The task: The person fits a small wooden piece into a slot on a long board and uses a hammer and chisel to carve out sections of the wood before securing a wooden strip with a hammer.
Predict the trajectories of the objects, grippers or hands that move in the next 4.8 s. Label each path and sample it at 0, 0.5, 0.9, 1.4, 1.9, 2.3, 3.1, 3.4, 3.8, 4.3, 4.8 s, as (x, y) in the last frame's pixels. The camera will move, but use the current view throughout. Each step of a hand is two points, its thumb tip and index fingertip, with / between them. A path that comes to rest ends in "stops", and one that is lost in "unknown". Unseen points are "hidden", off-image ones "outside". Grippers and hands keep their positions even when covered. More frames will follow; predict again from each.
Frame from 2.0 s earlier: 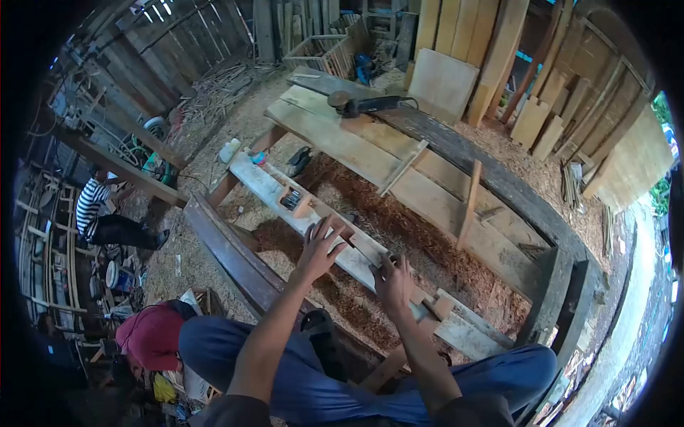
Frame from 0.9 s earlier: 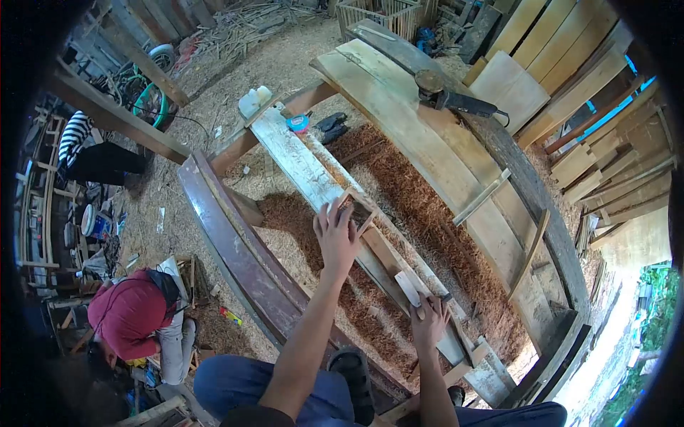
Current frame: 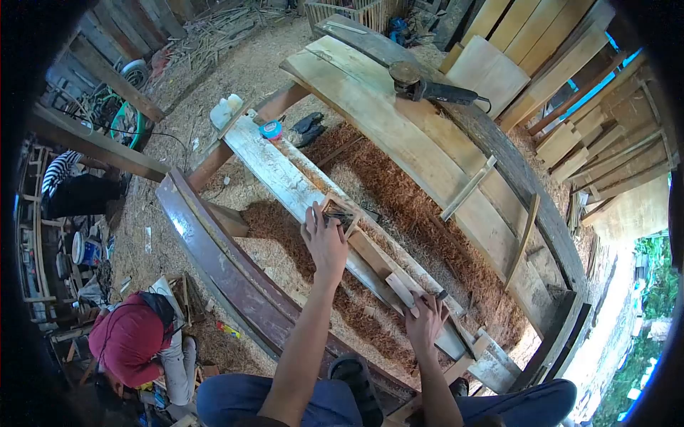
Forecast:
short pale wooden strip: (407, 296) (416, 309) stops
small metal nail: hidden hidden (398, 261) (520, 314) (579, 340) (581, 346) (441, 297) (388, 258) hidden hidden hidden
left hand: (338, 228)/(335, 225) (344, 220)/(338, 215) (401, 259)/(400, 257) (523, 311)/(523, 294) (584, 345)/(583, 343) (587, 349)/(585, 347) (370, 257)/(365, 250) (339, 235)/(321, 220) (332, 233)/(314, 212) stops
right hand: (405, 309)/(415, 295) (389, 283)/(386, 276) (388, 276)/(385, 272) (520, 323)/(528, 311) (568, 345)/(574, 336) (572, 350)/(582, 340) (428, 285)/(429, 284) (375, 254)/(380, 252) (344, 226)/(348, 219) (337, 215)/(337, 213) (337, 216)/(339, 213)

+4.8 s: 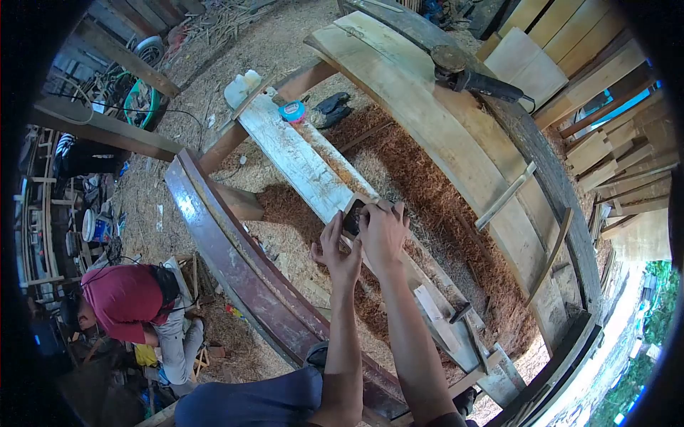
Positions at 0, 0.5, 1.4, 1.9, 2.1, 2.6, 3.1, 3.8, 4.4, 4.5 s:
small hammer with wooden handle: (472, 335) (472, 335) (472, 335) (472, 335) (472, 335) (466, 331) (473, 336) (472, 334) (485, 344) (485, 346)
small metal nail: hidden (382, 212) (540, 343) (521, 357) (513, 355) (460, 331) stops
left hand: (362, 236)/(339, 211) (363, 234)/(340, 213) (540, 347)/(547, 339) (516, 364)/(516, 354) (509, 363)/(507, 351) (459, 336)/(456, 331) (460, 333)/(459, 327) (460, 333)/(457, 329) (464, 331)/(461, 329) (465, 330)/(460, 328)
right hand: (364, 217)/(366, 213) (377, 218)/(378, 215) (540, 348)/(538, 339) (498, 341)/(498, 330) (472, 344)/(485, 331) (465, 341)/(474, 328) (469, 346)/(482, 336) (471, 341)/(472, 336) (485, 353)/(487, 347) (486, 354)/(487, 349)

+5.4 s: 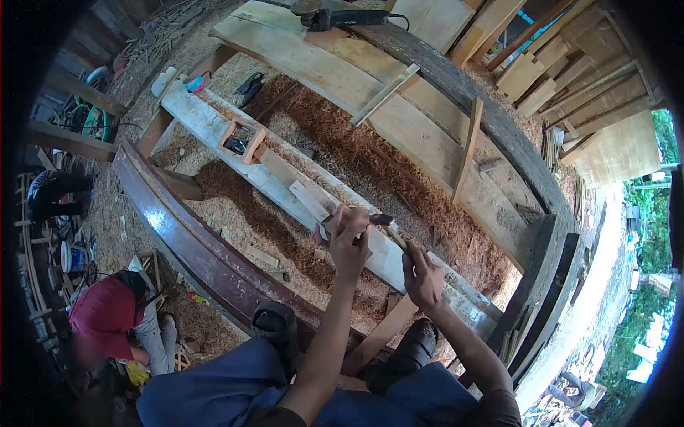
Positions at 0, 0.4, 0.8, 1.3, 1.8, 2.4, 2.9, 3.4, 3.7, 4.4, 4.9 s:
small hammer with wooden handle: (405, 247) (400, 247) (404, 248) (405, 247) (407, 251) (403, 249) (405, 250) (407, 249) (406, 250) (393, 236) (373, 246)
small metal nail: (363, 231) (363, 230) (364, 230) (365, 230) (365, 229) (363, 230) (363, 229) (363, 229) (364, 229) (353, 217) (331, 214)
left hand: (365, 226)/(364, 217) (367, 228)/(366, 221) (366, 226)/(364, 218) (366, 227)/(364, 227) (368, 226)/(364, 228) (365, 228)/(363, 232) (363, 228)/(362, 226) (364, 227)/(365, 227) (363, 229)/(364, 226) (354, 225)/(351, 215) (327, 216)/(323, 208)
right hand: (406, 256)/(408, 242) (403, 258)/(403, 242) (405, 258)/(406, 241) (406, 257)/(408, 240) (405, 259)/(406, 242) (404, 259)/(405, 241) (403, 258)/(405, 242) (405, 256)/(406, 240) (401, 257)/(402, 241) (394, 249)/(396, 232) (372, 256)/(381, 241)

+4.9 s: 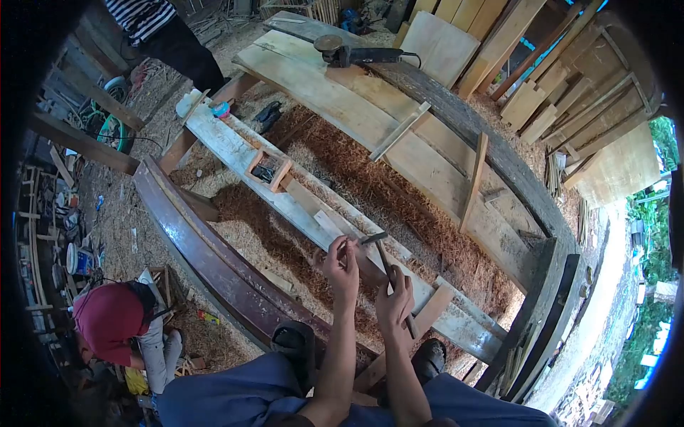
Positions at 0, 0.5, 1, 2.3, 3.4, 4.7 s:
small hammer with wooden handle: (389, 270) (392, 274) (396, 269) (408, 271) stops
short pale wooden strip: (346, 243) (346, 243) (346, 243) (346, 243) (346, 243) (367, 252)
left hand: (350, 243)/(346, 235) (362, 246)/(362, 241) (364, 245)/(361, 241) (358, 258)/(352, 249) (366, 251)/(335, 240) (364, 251)/(359, 253)
right hand: (388, 279)/(396, 266) (387, 283)/(397, 273) (399, 274)/(403, 260) (375, 265)/(381, 262) (385, 270)/(387, 265) (407, 272)/(409, 266)

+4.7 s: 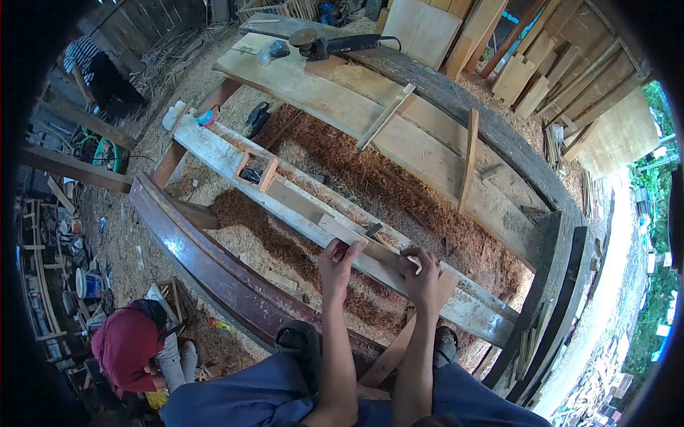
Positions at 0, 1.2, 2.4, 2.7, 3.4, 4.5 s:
small hammer with wooden handle: (404, 255) (404, 255) (404, 255) (404, 255) (404, 253) (388, 234)
short pale wooden strip: (362, 243) (367, 263) (356, 255) (356, 257) (361, 252) (364, 253)
flat tan wooden board: (318, 216) (329, 239) (335, 234) stops
left hand: (357, 242)/(354, 245) (329, 245)/(305, 238) (350, 250)/(348, 241) (354, 250)/(353, 241) (350, 243)/(348, 242) (346, 245)/(345, 241)
right hand: (405, 260)/(407, 253) (402, 258)/(407, 256) (358, 250)/(362, 247) (361, 247)/(365, 241) (393, 256)/(398, 242) (387, 232)/(388, 222)

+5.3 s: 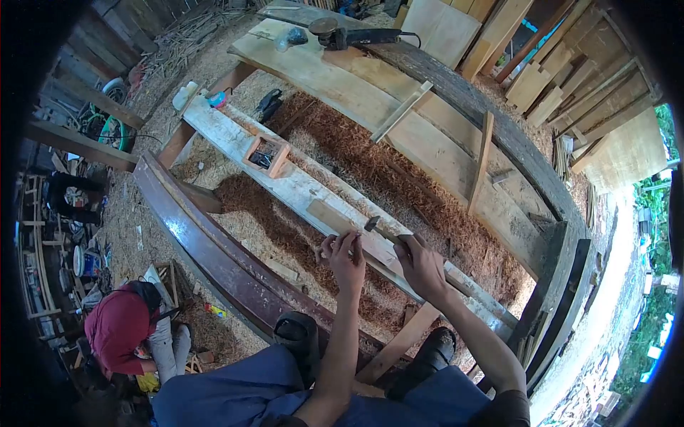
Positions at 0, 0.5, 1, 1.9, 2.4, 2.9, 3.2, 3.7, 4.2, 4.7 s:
right hand: (398, 247)/(400, 242) (393, 253)/(396, 245) (390, 255)/(394, 245) stops

